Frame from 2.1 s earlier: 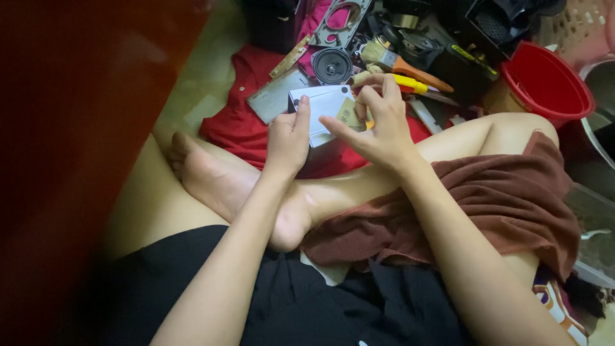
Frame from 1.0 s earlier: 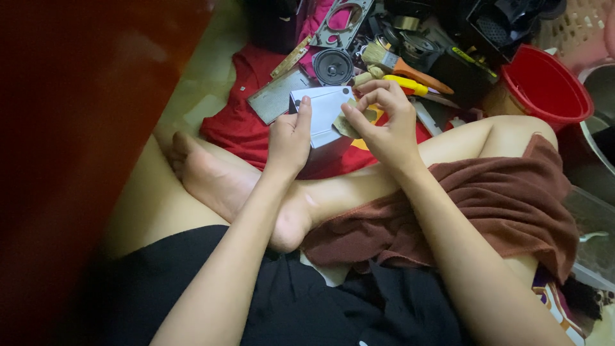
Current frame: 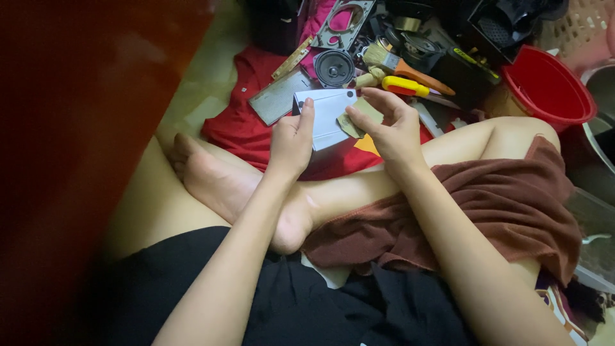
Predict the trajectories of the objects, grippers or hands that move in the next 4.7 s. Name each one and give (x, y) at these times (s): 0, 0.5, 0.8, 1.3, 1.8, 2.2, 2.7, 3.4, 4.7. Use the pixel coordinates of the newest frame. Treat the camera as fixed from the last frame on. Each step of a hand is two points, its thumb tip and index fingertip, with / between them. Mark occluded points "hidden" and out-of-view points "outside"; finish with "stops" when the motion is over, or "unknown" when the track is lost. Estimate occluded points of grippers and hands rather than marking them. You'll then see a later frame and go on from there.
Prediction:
right hand: (348, 106)/(363, 84) (350, 100)/(349, 85) (350, 92)/(344, 87) (351, 94)/(345, 85) (348, 90)/(345, 86) (350, 98)/(349, 83) (350, 90)/(346, 89) (354, 89)/(349, 89) (354, 87)/(354, 101)

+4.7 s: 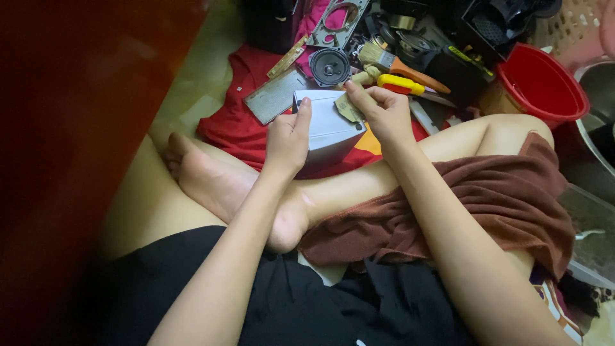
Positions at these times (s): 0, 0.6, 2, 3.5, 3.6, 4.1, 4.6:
small piece of yellowish sandpaper: (350, 108) (349, 107) (354, 103) (360, 88) stops
right hand: (349, 86)/(349, 99) (346, 84)/(350, 102) (351, 82)/(353, 98) (357, 79)/(356, 92) stops

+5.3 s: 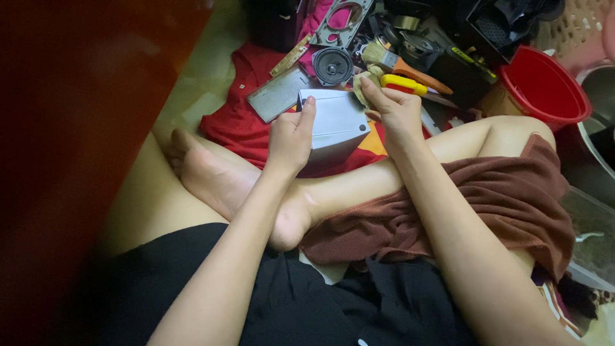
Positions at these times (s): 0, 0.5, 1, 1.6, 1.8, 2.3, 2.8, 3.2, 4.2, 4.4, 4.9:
right hand: (365, 81)/(363, 90) (368, 77)/(365, 85) (368, 78)/(363, 89) (367, 77)/(363, 88) (362, 78)/(358, 88) (370, 80)/(365, 91) (366, 80)/(364, 91) (368, 76)/(363, 88) (363, 79)/(359, 90) (363, 80)/(358, 92) (376, 75)/(374, 86)

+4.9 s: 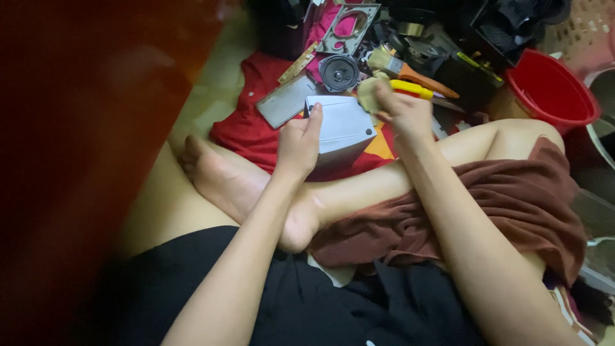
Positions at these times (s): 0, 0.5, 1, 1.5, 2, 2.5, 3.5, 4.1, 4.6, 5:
small piece of yellowish sandpaper: (370, 94) (396, 96) (373, 109) (377, 111) (376, 109) (382, 108) (377, 107) (375, 107) (384, 101) (383, 99)
left hand: (317, 104)/(319, 147) (318, 102)/(321, 145) (317, 104)/(321, 146) (316, 104)/(321, 146) (309, 102)/(320, 135) (317, 103)/(318, 146) (345, 163)/(319, 169) (320, 130)/(321, 142) (326, 129)/(317, 151) (325, 121)/(313, 149)
right hand: (378, 84)/(377, 94) (416, 74)/(402, 91) (390, 88)/(377, 120) (393, 89)/(389, 134) (394, 84)/(391, 133) (400, 85)/(390, 119) (391, 87)/(383, 119) (390, 83)/(380, 114) (401, 82)/(393, 109) (399, 84)/(388, 108)

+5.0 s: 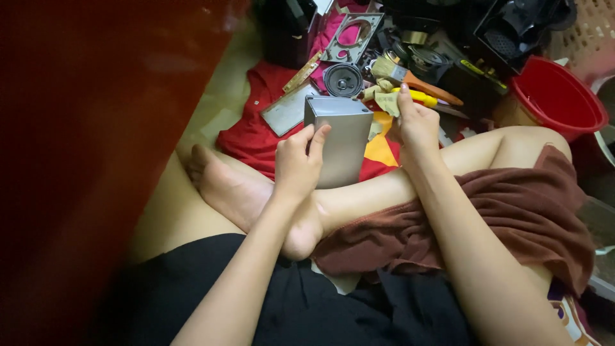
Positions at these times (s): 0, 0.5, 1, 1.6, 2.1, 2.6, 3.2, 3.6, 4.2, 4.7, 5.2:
small piece of yellowish sandpaper: (387, 103) (368, 110) (393, 104) (381, 112) (369, 120) (372, 120) (371, 116) (377, 115) (342, 145) (340, 145) (335, 140)
left hand: (329, 125)/(318, 152) (329, 121)/(316, 152) (329, 121)/(318, 152) (329, 120)/(318, 153) (329, 123)/(316, 153) (329, 122)/(316, 155) (322, 112)/(306, 143) (303, 94)/(306, 132) (296, 117)/(308, 133) (300, 120)/(305, 129) (309, 118)/(318, 127)
right hand: (403, 87)/(393, 112) (378, 92)/(370, 123) (412, 88)/(404, 117) (397, 92)/(392, 129) (379, 96)/(373, 134) (385, 96)/(373, 133) (390, 95)/(384, 141) (401, 90)/(388, 135) (343, 122)/(359, 152) (340, 126)/(356, 151) (336, 127)/(354, 148)

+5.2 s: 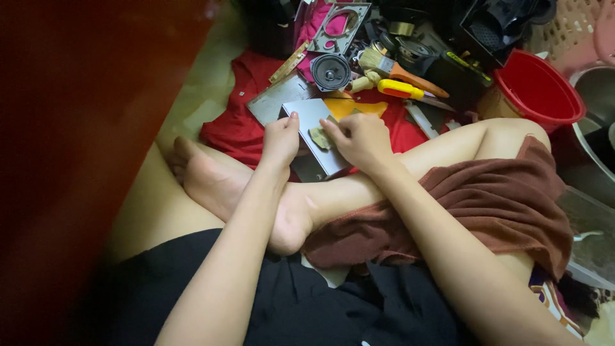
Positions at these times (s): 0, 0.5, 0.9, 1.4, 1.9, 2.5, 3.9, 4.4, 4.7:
small piece of yellowish sandpaper: (323, 136) (329, 130) (325, 133) (325, 133) (321, 136) (324, 134) (330, 123) (331, 109) (331, 110)
right hand: (324, 122)/(342, 144) (332, 116)/(344, 141) (330, 119)/(341, 142) (328, 120)/(341, 140) (323, 121)/(338, 145) (327, 119)/(339, 142) (337, 108)/(346, 135) (337, 108)/(341, 129) (336, 111)/(343, 130)

